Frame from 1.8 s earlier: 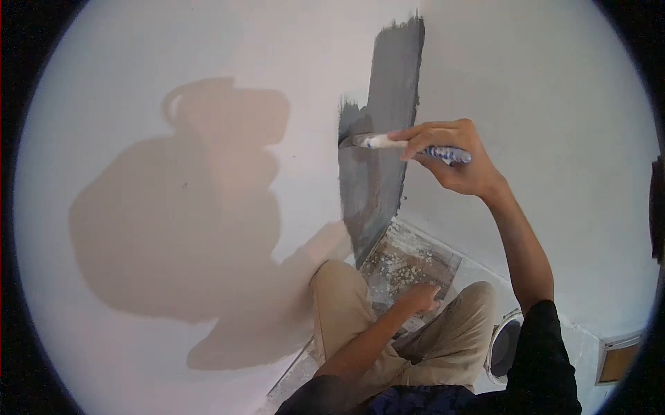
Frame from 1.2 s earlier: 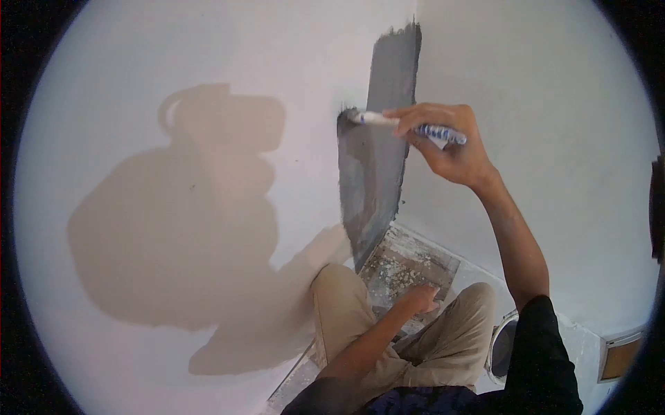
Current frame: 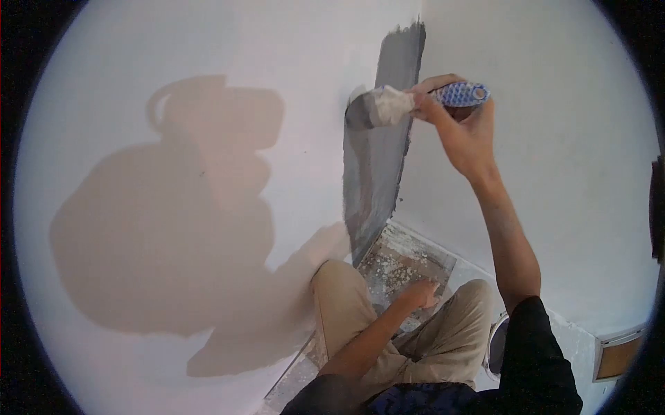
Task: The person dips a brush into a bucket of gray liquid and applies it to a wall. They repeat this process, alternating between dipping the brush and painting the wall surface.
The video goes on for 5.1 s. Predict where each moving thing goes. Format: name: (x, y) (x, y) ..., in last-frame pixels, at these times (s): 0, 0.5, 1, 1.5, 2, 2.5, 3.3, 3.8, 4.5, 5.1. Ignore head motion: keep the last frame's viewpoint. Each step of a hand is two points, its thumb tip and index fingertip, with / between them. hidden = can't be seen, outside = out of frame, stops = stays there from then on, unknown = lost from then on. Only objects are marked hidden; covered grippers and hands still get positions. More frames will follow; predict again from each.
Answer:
paintbrush with blue and white handle: (418, 101) (410, 94) (388, 162) (394, 167) (403, 173) (404, 118) (377, 205) (391, 188) (380, 150) (385, 117)
right hand: (423, 97)/(418, 95) (408, 91)/(405, 90) (389, 159)/(387, 160) (391, 166)/(391, 165) (399, 173)/(400, 171) (401, 114)/(400, 113) (378, 203)/(377, 203) (390, 186)/(388, 185) (382, 144)/(382, 143) (391, 109)/(392, 107)

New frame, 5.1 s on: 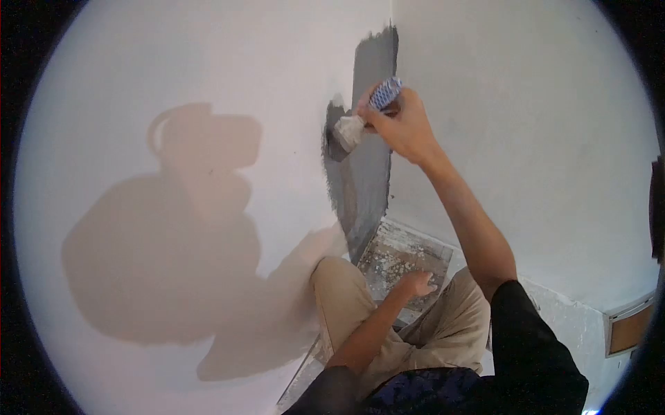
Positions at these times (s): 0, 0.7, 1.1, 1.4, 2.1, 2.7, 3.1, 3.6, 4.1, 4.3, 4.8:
paintbrush with blue and white handle: (364, 116) (381, 90) (393, 86) (398, 57) (430, 102) (416, 108) (398, 34) (399, 47) (405, 43) (379, 72) (384, 72)
left hand: (435, 290)/(428, 273) (436, 287)/(430, 270) (437, 287)/(428, 274) (434, 287)/(426, 272) (422, 293)/(417, 278) (376, 267)/(374, 243) (312, 213)/(328, 153) (242, 90)/(290, 32) (244, 96)/(289, 39) (247, 102)/(290, 45) unknown
right hand: (368, 108)/(369, 107) (387, 90)/(388, 91) (401, 84)/(405, 86) (403, 60)/(407, 60) (438, 98)/(437, 99) (424, 112)/(419, 108) (406, 35)/(401, 33) (404, 52)/(400, 49) (411, 50)/(410, 46) (383, 70)/(379, 67) (391, 68)/(390, 65)

